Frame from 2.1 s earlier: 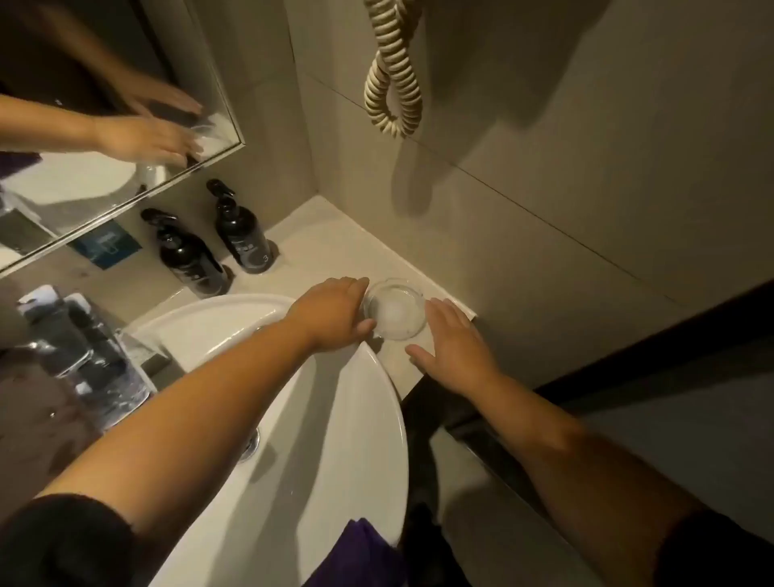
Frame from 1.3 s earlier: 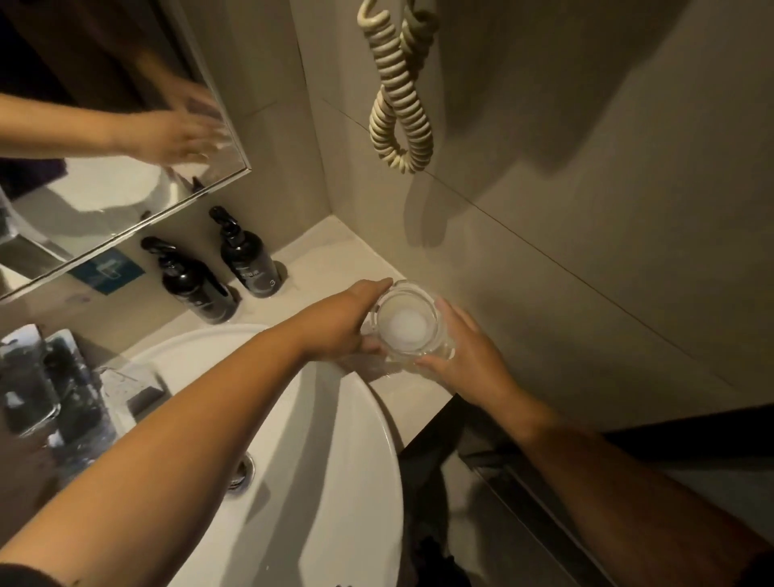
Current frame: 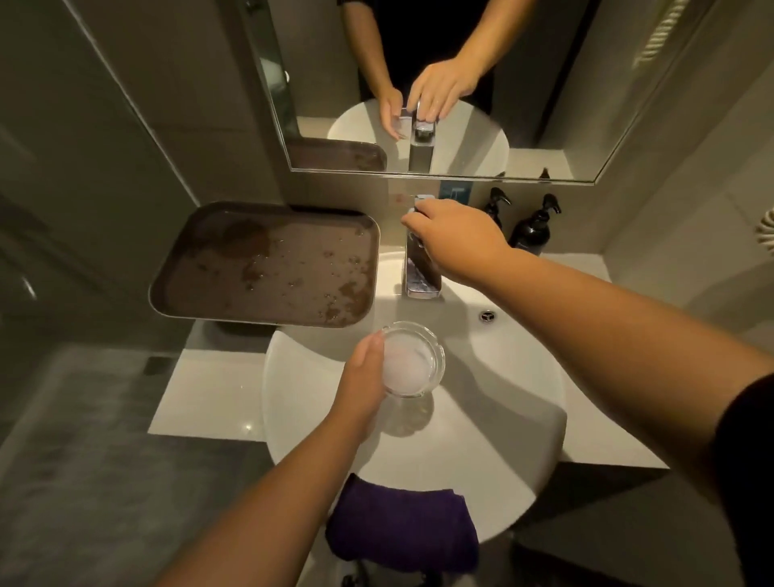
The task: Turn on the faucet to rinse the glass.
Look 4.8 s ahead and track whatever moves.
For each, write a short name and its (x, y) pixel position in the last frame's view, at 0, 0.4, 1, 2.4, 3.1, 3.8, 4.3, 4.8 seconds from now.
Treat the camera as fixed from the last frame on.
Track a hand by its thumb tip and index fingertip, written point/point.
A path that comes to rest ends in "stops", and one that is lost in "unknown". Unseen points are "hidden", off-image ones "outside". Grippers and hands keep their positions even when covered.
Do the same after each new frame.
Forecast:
clear round glass dish: (410, 359) (422, 336) (420, 332) (423, 367) (425, 341) (425, 350) (423, 353) (437, 376)
left hand: (382, 333)/(394, 328) (397, 314)/(407, 312) (390, 312)/(405, 308) (403, 344)/(402, 362) (399, 318)/(399, 346) (412, 330)/(419, 338) (409, 329)/(413, 347) (421, 362)/(421, 352)
right hand: (431, 237)/(417, 223) (434, 233)/(416, 221) (433, 221)/(407, 211) (433, 344)/(418, 348) (438, 324)/(427, 334) (431, 332)/(423, 341) (432, 336)/(419, 346) (428, 334)/(415, 360)

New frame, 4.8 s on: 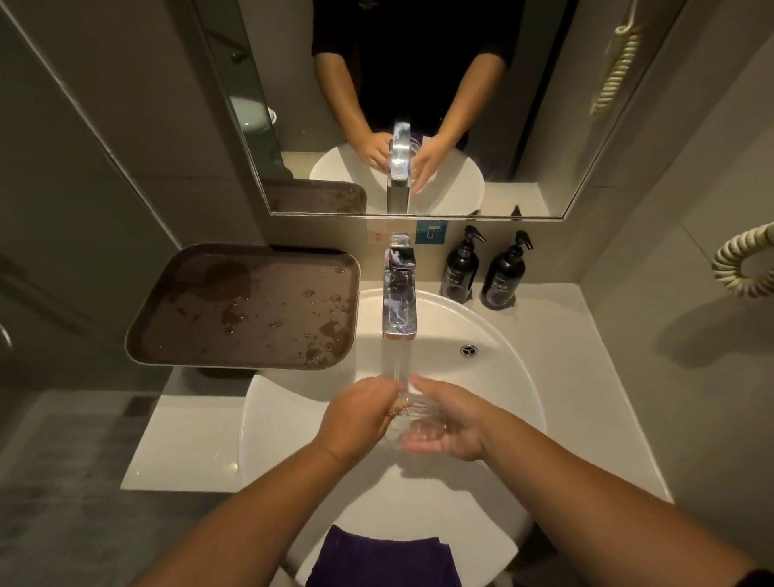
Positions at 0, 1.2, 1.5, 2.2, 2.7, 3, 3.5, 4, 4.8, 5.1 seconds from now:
clear round glass dish: (417, 418) (398, 383) (401, 386) (403, 392) (404, 394) (399, 375) (395, 372) (408, 372) (406, 378) (400, 386)
left hand: (401, 404)/(401, 393) (377, 342)/(398, 363) (381, 348)/(390, 368) (381, 359)/(386, 379) (378, 346)/(390, 373) (375, 367)/(389, 370) (363, 357)/(386, 361) (397, 351)/(412, 356) (381, 354)/(402, 360) (364, 352)/(390, 367)
right hand: (407, 374)/(396, 400) (399, 338)/(401, 356) (403, 332)/(401, 355) (406, 353)/(406, 366) (403, 350)/(401, 362) (423, 355)/(422, 363) (416, 344)/(404, 356) (408, 343)/(406, 345) (428, 345)/(407, 370) (417, 248)/(412, 235)

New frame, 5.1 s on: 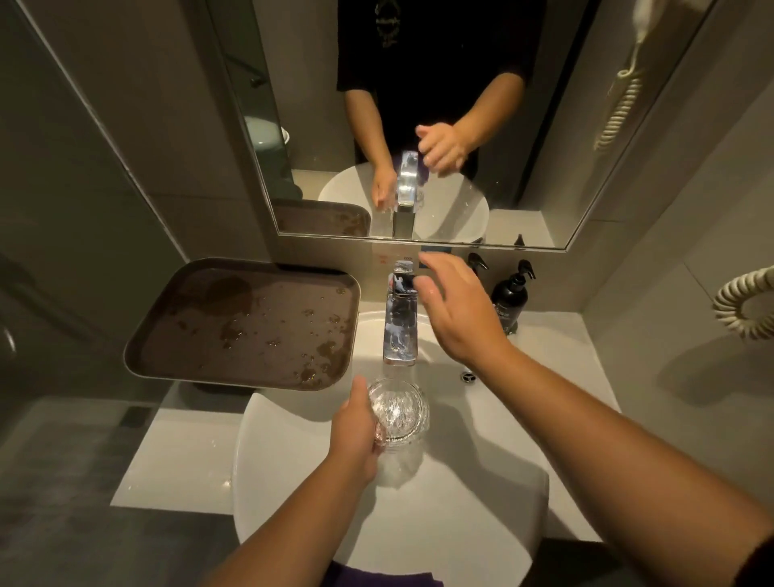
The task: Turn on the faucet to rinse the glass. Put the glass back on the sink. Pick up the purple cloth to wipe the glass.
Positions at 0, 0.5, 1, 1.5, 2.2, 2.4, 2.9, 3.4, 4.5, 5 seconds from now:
clear round glass dish: (398, 411) (396, 415) (390, 429) (279, 436) (170, 447) (181, 451) (191, 454) (164, 459) (169, 473) (169, 473)
purple cloth: (381, 577) (381, 577) (381, 577) (381, 577) (381, 577) (381, 577) (381, 577) (381, 577) outside outside
chrome faucet lever: (404, 275) (401, 279) (405, 291) stops
left hand: (364, 375)/(389, 391) (359, 383)/(375, 405) (353, 382)/(364, 417) (234, 428)/(240, 417) (119, 446)/(131, 435) (132, 452)/(140, 437) (143, 471)/(147, 444) (145, 472)/(150, 465) outside outside/(195, 569)
right hand: (420, 276)/(415, 262) (383, 335)/(388, 287) (425, 390)/(400, 439) (313, 439)/(300, 430) (180, 446)/(195, 426) (194, 458)/(210, 424) (206, 469)/(225, 425) (227, 493)/(237, 495) outside outside/(215, 577)

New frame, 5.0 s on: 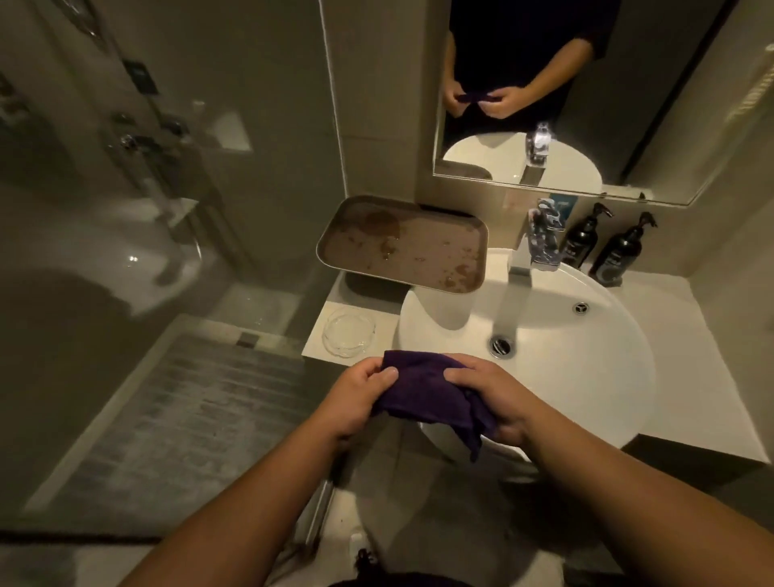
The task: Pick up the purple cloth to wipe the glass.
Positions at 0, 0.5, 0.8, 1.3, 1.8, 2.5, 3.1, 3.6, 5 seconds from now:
purple cloth: (429, 392) (343, 313) (355, 333) (358, 342) (350, 340) (344, 343) (347, 337) stops
left hand: (401, 371)/(404, 368) (318, 328)/(315, 329) (327, 318)/(318, 328) (329, 338)/(322, 346) (330, 327)/(323, 332) (326, 323)/(319, 327) (330, 319)/(323, 325) (329, 316)/(320, 324) (316, 326)/(315, 324)
right hand: (439, 374)/(424, 368) (356, 319)/(347, 308) (354, 331)/(346, 331) (349, 339)/(351, 337) (356, 339)/(352, 339) (351, 343)/(347, 339) (359, 351)/(349, 339) (347, 353)/(342, 341) (347, 342)/(345, 338)

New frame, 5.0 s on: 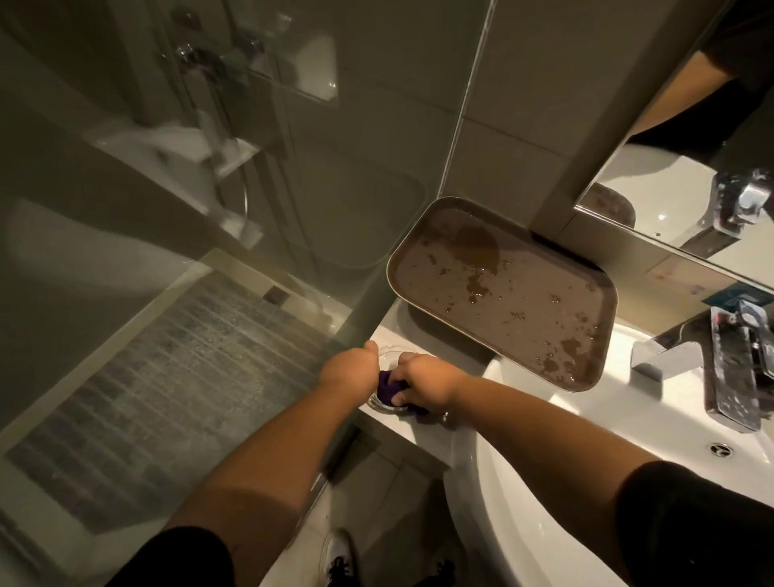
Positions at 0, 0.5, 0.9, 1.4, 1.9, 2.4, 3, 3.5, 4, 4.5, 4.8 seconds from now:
clear round glass dish: (393, 381) (391, 379) (392, 374) (395, 378) (394, 383) (393, 384) (394, 383) (397, 374) (400, 383) (395, 382) (438, 396)
purple cloth: (392, 390) (391, 390) (390, 381) (390, 385) (397, 392) (394, 394) (396, 390) (389, 379) (448, 382) (491, 401) (489, 364)
left hand: (362, 363)/(362, 356) (372, 352)/(360, 353) (367, 371)/(357, 373) (366, 361)/(360, 361) (373, 356)/(367, 353) (378, 353)/(366, 353) (374, 354)/(364, 356) (373, 355)/(361, 356) (376, 366)/(367, 361) (370, 357)/(375, 375) (412, 350)/(418, 369)
right hand: (396, 399)/(394, 387) (394, 395)/(390, 382) (390, 391)/(389, 383) (396, 394)/(398, 385) (404, 400)/(400, 384) (405, 403)/(397, 387) (407, 398)/(400, 382) (390, 392)/(387, 387) (450, 351)/(450, 360) (496, 388)/(493, 372) (484, 347)/(466, 336)

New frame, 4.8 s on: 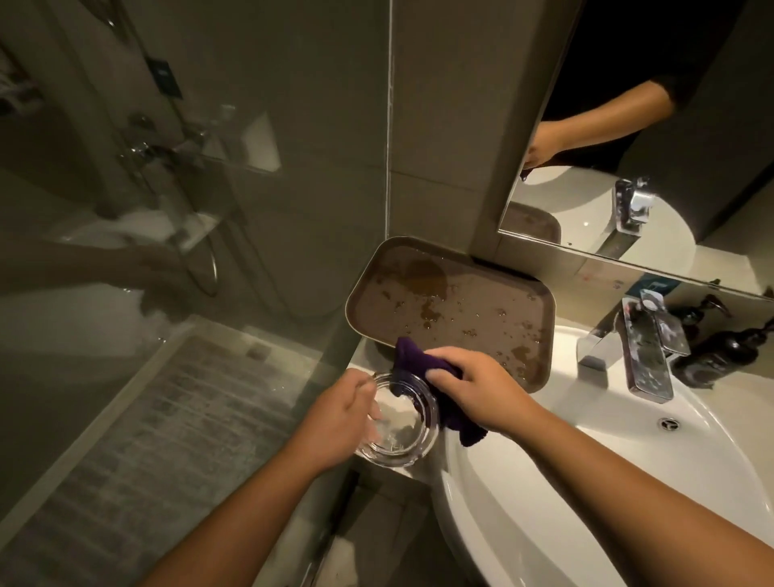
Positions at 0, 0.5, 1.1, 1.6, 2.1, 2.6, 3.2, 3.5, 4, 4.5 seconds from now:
clear round glass dish: (397, 419) (420, 370) (453, 357) (487, 357) (478, 348) (503, 356) (480, 339) (508, 345) (507, 340) (481, 347)
purple cloth: (435, 381) (442, 342) (490, 347) (504, 312) (519, 334) (520, 309) (525, 323) (529, 312) (512, 282) (521, 330)
left hand: (368, 381)/(376, 398) (393, 327)/(394, 342) (433, 341)/(441, 350) (450, 309)/(463, 336) (444, 334)/(464, 344) (480, 309)/(485, 340) (441, 322)/(459, 329) (472, 302)/(484, 332) (474, 293)/(483, 328) (446, 327)/(460, 338)
right hand: (429, 367)/(412, 360) (447, 318)/(427, 295) (492, 347)/(485, 302) (512, 306)/(493, 282) (522, 326)/(517, 289) (520, 307)/(493, 279) (527, 326)/(521, 294) (529, 304)/(511, 276) (521, 287)/(499, 266) (526, 329)/(519, 302)

